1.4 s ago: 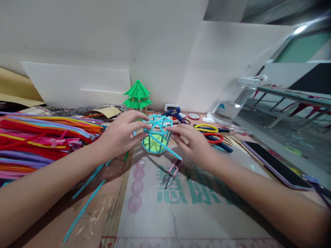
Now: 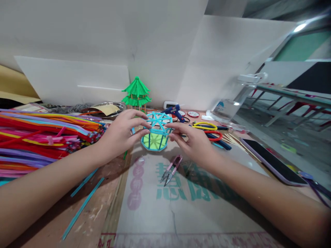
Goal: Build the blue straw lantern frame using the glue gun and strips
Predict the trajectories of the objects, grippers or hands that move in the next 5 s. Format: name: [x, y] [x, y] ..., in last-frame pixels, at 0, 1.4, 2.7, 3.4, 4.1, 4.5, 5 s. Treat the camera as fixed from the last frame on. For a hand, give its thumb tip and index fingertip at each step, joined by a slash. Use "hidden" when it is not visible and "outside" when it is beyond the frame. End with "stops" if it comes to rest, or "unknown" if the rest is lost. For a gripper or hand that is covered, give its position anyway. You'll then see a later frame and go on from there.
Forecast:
blue lantern frame with green base: [156, 132] [156, 131] [164, 126] [155, 131] [156, 138] stops
left hand: [149, 130]/[149, 128] [132, 108]/[131, 112] [145, 137]/[147, 135] [144, 133]/[145, 131] [140, 130]/[139, 130] [134, 129]/[136, 134] [136, 116]/[137, 117]
right hand: [170, 134]/[164, 127] [170, 132]/[165, 124] [173, 130]/[174, 135] [165, 147]/[164, 146] [167, 149]/[165, 148] [167, 149]/[165, 148] [168, 148]/[165, 145]

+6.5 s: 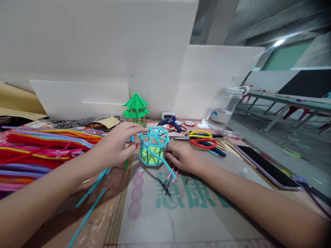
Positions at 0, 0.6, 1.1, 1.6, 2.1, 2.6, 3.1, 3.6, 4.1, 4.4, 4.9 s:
left hand: [136, 143]/[148, 132] [147, 151]/[151, 138] [146, 147]/[149, 144] [147, 148]/[148, 145] [146, 146]/[148, 145] [147, 146]/[148, 144] [148, 147]/[146, 146] [147, 145]/[148, 140] [147, 145]/[147, 143] [148, 146]/[143, 127] [153, 153]/[148, 135]
right hand: [165, 153]/[164, 155] [179, 130]/[180, 135] [175, 138]/[174, 139] [161, 154]/[160, 158] [161, 155]/[160, 157] [161, 155]/[159, 157] [161, 156]/[159, 158] [162, 152]/[160, 156] [162, 153]/[158, 154] [163, 152]/[163, 153] [165, 145]/[169, 152]

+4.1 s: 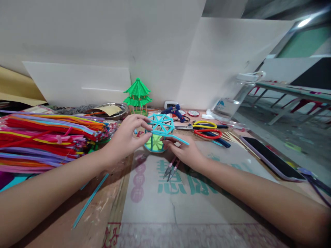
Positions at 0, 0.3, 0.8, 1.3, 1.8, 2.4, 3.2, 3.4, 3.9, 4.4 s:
left hand: [150, 133]/[150, 131] [151, 134]/[146, 114] [156, 141]/[151, 124] [152, 136]/[153, 130] [148, 134]/[147, 138] [150, 138]/[148, 143] [146, 133]/[147, 136] [144, 132]/[148, 131] [142, 130]/[141, 117] [155, 141]/[150, 122]
right hand: [165, 142]/[161, 143] [167, 141]/[166, 142] [169, 133]/[173, 140] [173, 130]/[173, 132] [167, 141]/[166, 145] [163, 141]/[167, 155] [172, 139]/[172, 150] [172, 140]/[174, 144] [170, 134]/[170, 127] [166, 139]/[161, 138]

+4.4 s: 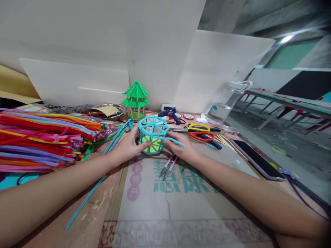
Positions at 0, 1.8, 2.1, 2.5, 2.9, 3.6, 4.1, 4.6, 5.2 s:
dark blue glue gun: [169, 112] [169, 112] [169, 112] [169, 112] [169, 112] [170, 114] [181, 104] [199, 147] [192, 152]
left hand: [152, 142]/[147, 123] [153, 145]/[149, 122] [151, 141]/[144, 116] [146, 135]/[149, 133] [147, 135]/[152, 131] [146, 136]/[150, 134] stops

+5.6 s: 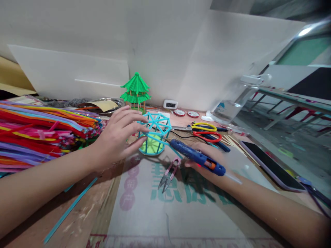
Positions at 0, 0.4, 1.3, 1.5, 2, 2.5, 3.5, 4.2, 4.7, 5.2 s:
dark blue glue gun: [197, 156] [196, 157] [197, 157] [197, 157] [198, 157] [198, 157] [205, 137] [176, 103] [174, 112] [174, 110]
right hand: [182, 164]/[187, 157] [181, 163]/[187, 159] [181, 162]/[189, 158] [181, 162]/[189, 159] [182, 162]/[189, 158] [182, 162]/[189, 158] [197, 141]/[199, 144] [173, 110]/[175, 110] [176, 120]/[180, 117] [166, 152]/[172, 141]

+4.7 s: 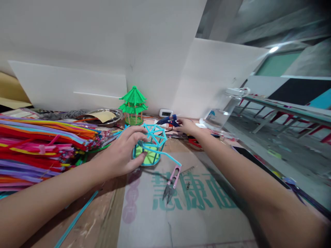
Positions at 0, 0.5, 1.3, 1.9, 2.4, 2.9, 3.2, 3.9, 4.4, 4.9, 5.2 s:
left hand: [143, 151]/[147, 142] [144, 151]/[147, 141] [144, 151]/[148, 142] [144, 151]/[148, 141] [144, 151]/[149, 142] [148, 150]/[154, 143] [147, 148]/[156, 144] [143, 144]/[149, 139] [138, 142]/[143, 141] [146, 151]/[154, 145] [147, 151]/[152, 148]
right hand: [172, 129]/[175, 125] [166, 161]/[170, 150] [170, 148]/[168, 150] [168, 146]/[168, 144] [166, 144]/[165, 140] [165, 145]/[164, 144] [164, 147]/[163, 146] [165, 146]/[164, 148] [165, 145]/[165, 148] [164, 149]/[165, 151] [164, 149]/[165, 152]

